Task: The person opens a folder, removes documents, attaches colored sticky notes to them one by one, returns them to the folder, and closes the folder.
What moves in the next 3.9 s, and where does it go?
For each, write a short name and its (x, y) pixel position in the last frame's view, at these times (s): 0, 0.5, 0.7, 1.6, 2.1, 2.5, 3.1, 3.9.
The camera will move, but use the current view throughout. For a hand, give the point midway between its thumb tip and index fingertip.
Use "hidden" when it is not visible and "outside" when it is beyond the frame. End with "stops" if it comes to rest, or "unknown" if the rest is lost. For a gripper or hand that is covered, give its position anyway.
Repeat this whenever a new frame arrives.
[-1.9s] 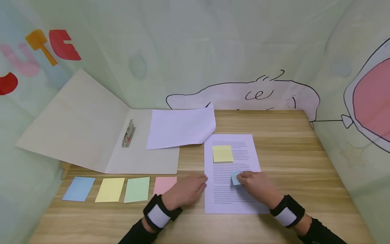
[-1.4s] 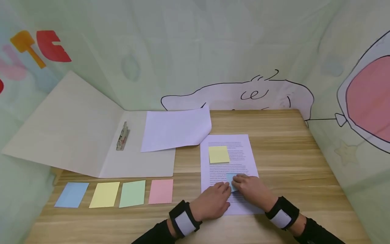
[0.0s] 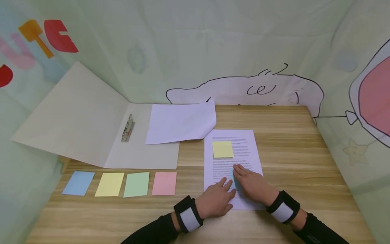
stapled printed document: (233, 167) (233, 167) (233, 167) (233, 167) (233, 167) (232, 167) (230, 165) (226, 157)
left hand: (226, 197) (226, 196) (226, 197) (178, 141) (166, 136) (148, 124) (152, 116) (177, 129)
right hand: (228, 175) (238, 174) (243, 174) (242, 185) (245, 193) (248, 194) (247, 191) (244, 186)

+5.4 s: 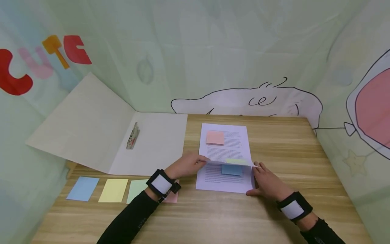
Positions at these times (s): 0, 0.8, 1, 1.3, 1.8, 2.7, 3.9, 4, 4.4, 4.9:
left hand: (201, 161) (203, 179) (201, 182) (202, 184) (197, 166) (200, 164) (206, 160) (206, 159) (203, 160) (198, 160)
right hand: (239, 179) (239, 181) (237, 181) (236, 181) (236, 182) (236, 182) (236, 179) (236, 179) (235, 180) (243, 169)

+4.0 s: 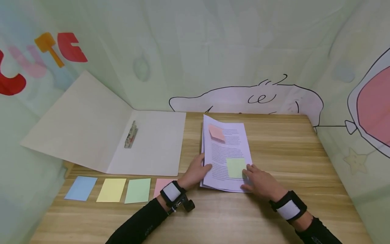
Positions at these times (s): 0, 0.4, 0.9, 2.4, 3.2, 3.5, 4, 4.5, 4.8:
stapled printed document: (226, 154) (224, 156) (224, 153) (238, 148) stops
beige folder with metal clip: (120, 138) (120, 138) (120, 138) (120, 138) (120, 138) (119, 138) (126, 138) (140, 138) (151, 139)
left hand: (204, 158) (202, 160) (197, 160) (133, 153) (79, 168) (86, 158) (97, 160) (112, 161) (124, 158)
right hand: (234, 178) (234, 179) (242, 168) (250, 155) (254, 156) stops

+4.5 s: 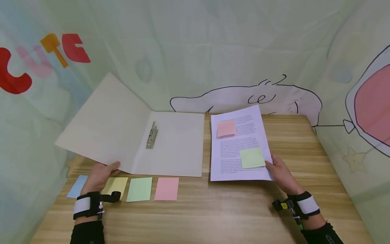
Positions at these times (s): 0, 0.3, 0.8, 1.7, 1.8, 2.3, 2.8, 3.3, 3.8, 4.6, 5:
stapled printed document: (239, 145) (240, 145) (242, 146) (233, 142) (232, 142) (233, 140) (232, 142) (232, 142) (230, 140) (229, 143) (230, 144)
beige folder with metal clip: (142, 138) (153, 139) (169, 140) (194, 140) stops
left hand: (114, 160) (126, 157) (145, 161) (170, 166) (171, 167) (173, 169) (173, 168) (174, 167) (174, 168) (179, 179) (201, 161)
right hand: (256, 156) (257, 156) (258, 156) (249, 151) (249, 151) (249, 150) (246, 151) (247, 151) (245, 150) (241, 152) (245, 156)

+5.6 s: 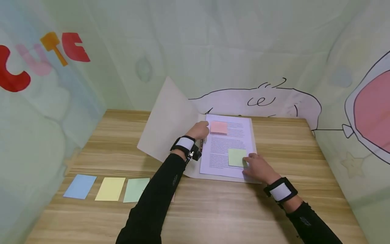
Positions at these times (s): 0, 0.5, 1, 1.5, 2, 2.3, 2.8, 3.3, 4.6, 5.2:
left hand: (200, 126) (197, 122) (197, 122) (196, 128) (196, 133) (195, 138) (193, 142) (193, 147) (198, 162) (163, 181)

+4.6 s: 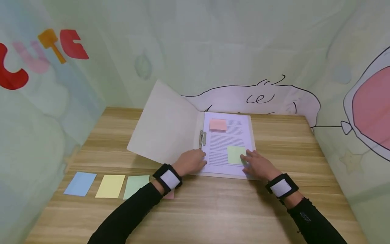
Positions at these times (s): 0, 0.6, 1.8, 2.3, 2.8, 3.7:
beige folder with metal clip: (195, 140) (195, 140) (197, 142) (221, 133) (228, 138) hidden
left hand: (197, 160) (163, 179) (185, 151) (207, 155) (205, 155) unknown

